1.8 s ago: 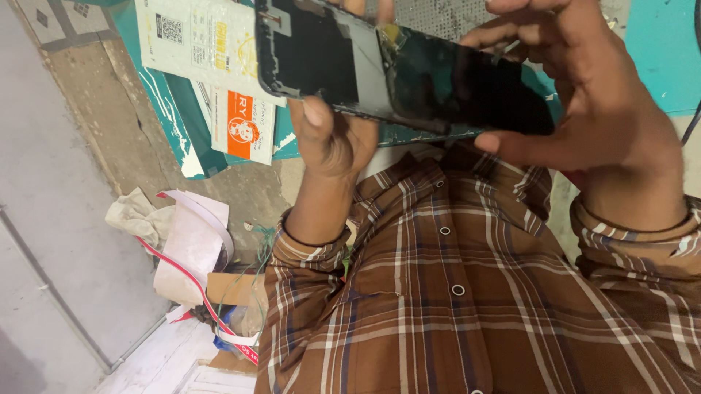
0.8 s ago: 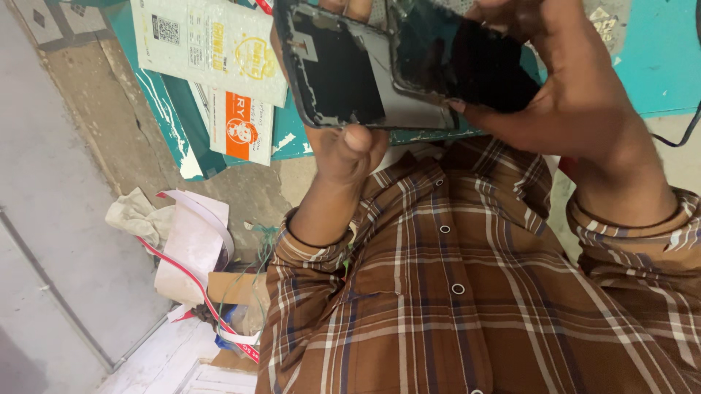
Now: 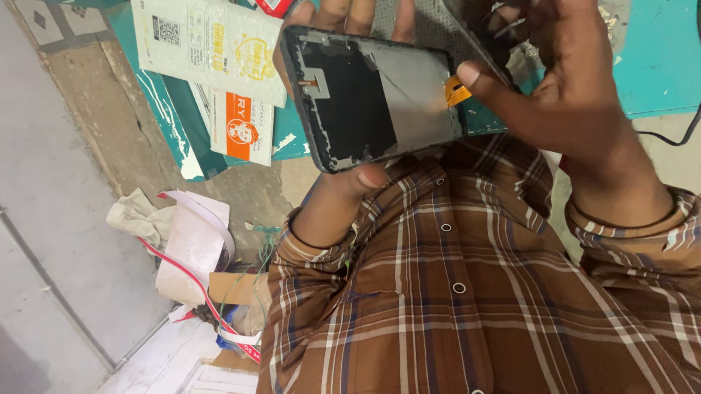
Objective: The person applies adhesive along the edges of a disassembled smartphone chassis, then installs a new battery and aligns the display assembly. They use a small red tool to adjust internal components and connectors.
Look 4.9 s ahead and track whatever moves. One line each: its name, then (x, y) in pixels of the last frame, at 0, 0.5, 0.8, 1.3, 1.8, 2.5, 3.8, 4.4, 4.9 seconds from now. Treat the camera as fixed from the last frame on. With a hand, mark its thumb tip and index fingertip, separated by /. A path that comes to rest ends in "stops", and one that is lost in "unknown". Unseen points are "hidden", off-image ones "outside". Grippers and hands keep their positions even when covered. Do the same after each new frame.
smartphone chassis: (375, 98) (372, 93) (393, 91) (385, 78) (373, 86) (349, 86) (550, 33) (523, 30) (525, 23)
black phone display panel: (487, 33) (467, 42) (477, 40) (470, 53) (466, 50) (519, 66) hidden hidden hidden
left hand: (372, 192)/(304, 31) (377, 176)/(300, 33) (400, 166)/(328, 30) (363, 136)/(326, 19) (363, 165)/(303, 25) (288, 155)/(330, 14) (515, 157)/(514, 106) (488, 115)/(517, 94) (474, 119)/(508, 87)
right hand: (470, 81)/outside (459, 82)/(508, 1) (464, 79)/(517, 4) (451, 90)/(484, 20) (458, 90)/(485, 22) (482, 111)/(510, 22) (658, 37)/(537, 2) (614, 27)/(483, 2) (627, 13)/outside

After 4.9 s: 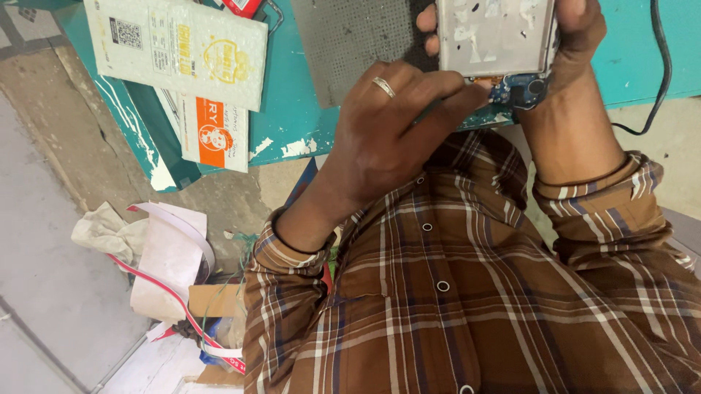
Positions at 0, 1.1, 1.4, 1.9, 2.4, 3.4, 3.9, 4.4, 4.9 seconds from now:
smartphone chassis: (495, 22) (479, 25) (472, 31) (489, 28) (478, 36) (469, 32) (468, 31) (424, 43) (381, 51)
black phone display panel: hidden (537, 49) (537, 30) (551, 26) (549, 21) (529, 31) (533, 29) (472, 49) (469, 52)
left hand: (451, 117)/(482, 85) (447, 103)/(461, 78) (458, 94)/(455, 76) (464, 136)/(460, 100) (466, 118)/(467, 98) (466, 113)/(456, 97) (446, 149)/(418, 103) (441, 112)/outside (423, 125)/(378, 14)
right hand: (590, 11)/outside (549, 20)/outside (540, 41)/(442, 12) (570, 34)/(454, 4) (555, 38)/(441, 6) (539, 28)/(425, 23) (528, 34)/(434, 6) (423, 82)/(437, 10) (446, 93)/(477, 20)

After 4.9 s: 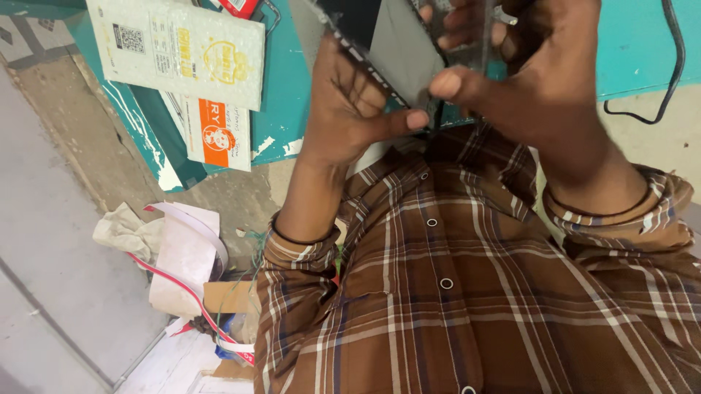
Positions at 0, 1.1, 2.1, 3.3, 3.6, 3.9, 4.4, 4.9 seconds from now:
smartphone chassis: (378, 46) (374, 54) (377, 47) (372, 38) (382, 40) (389, 37) (411, 18) (427, 16)
black phone display panel: (466, 44) (434, 32) (433, 26) (383, 2) (400, 10) (413, 19) hidden hidden
left hand: (423, 121)/(374, 9) (439, 122)/(376, 25) (431, 108)/(366, 13) (433, 90)/(377, 4) (434, 89)/(377, 9) (436, 80)/(384, 6) (408, 14)/outside (379, 0)/outside
right hand: (443, 87)/(473, 11) (420, 79)/(454, 11) (425, 65)/(445, 9) (419, 34)/(418, 8) (443, 15)/(420, 14) (448, 8)/(421, 16) (459, 58)/(435, 16) (482, 33)/outside

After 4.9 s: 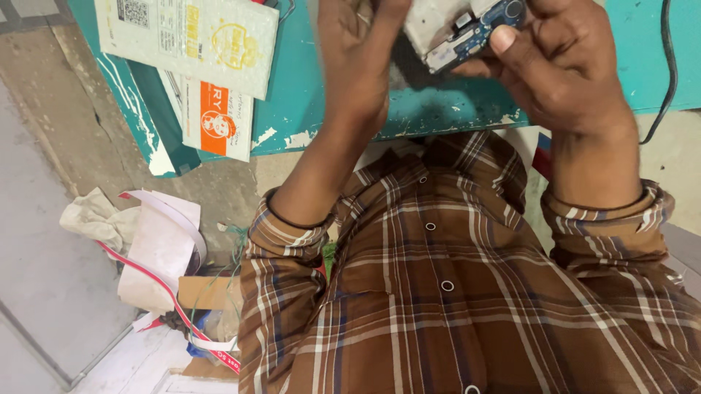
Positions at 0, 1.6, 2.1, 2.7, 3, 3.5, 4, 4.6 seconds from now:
smartphone chassis: (449, 16) (315, 40) (327, 39) (356, 32) (355, 34) (331, 44) (329, 49) (348, 52)
metal tweezers: hidden hidden (580, 3) outside (630, 19) (609, 131) (653, 51) (632, 93)
left hand: outside (249, 42)/outside (248, 35)/outside (263, 35)/outside (407, 56)/outside (403, 51)/(399, 3) (399, 60)/(383, 5) (411, 79)/(408, 7)
right hand: (501, 38)/outside outside outside outside (619, 25)/(641, 4) (557, 138)/(615, 107) (600, 63)/(633, 28) (614, 75)/(638, 44)

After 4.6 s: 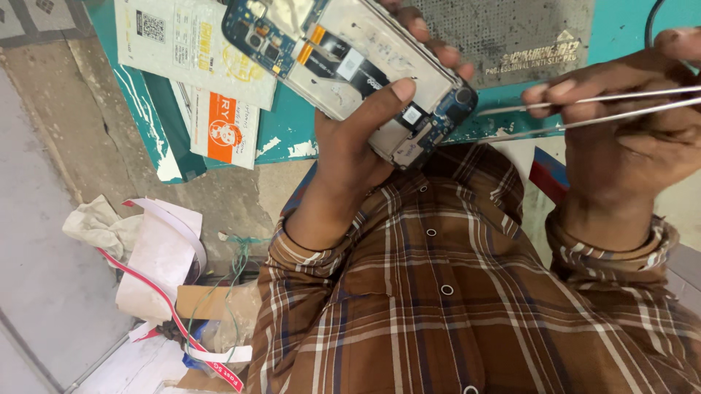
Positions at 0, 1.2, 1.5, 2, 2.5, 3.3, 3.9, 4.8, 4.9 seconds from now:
smartphone chassis: (348, 68) (402, 65) (361, 62) (335, 50) (354, 45) stops
metal tweezers: (608, 107) (578, 73) (585, 47) (494, 28) outside stops
small red screwdriver: hidden hidden hidden hidden hidden (498, 47) (496, 50) (478, 39) (479, 36)
left hand: (407, 93)/(403, 28) (451, 107)/(453, 40) (421, 93)/(424, 32) (381, 60)/(360, 2) (398, 56)/(389, 26) (404, 52)/(385, 15) (406, 68)/(413, 38) (402, 46)/(376, 10) (402, 46)/(374, 10)
right hand: (594, 91)/(615, 63) (554, 80)/(566, 51) (569, 48)/(578, 35) (502, 49)/(509, 25) unknown

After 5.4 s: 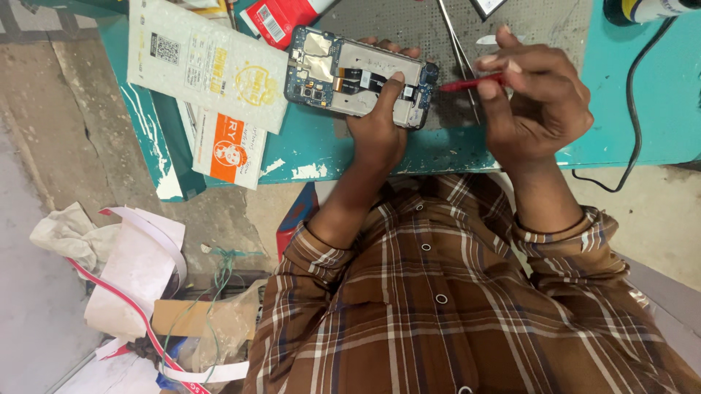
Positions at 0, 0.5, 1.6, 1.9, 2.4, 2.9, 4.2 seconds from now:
right hand: (476, 87)/(502, 75) (467, 93)/(499, 82) (481, 77)/(506, 62) (486, 85)/(510, 64) (489, 79)/(516, 54) (490, 73)/(519, 42) (480, 83)/(513, 57)

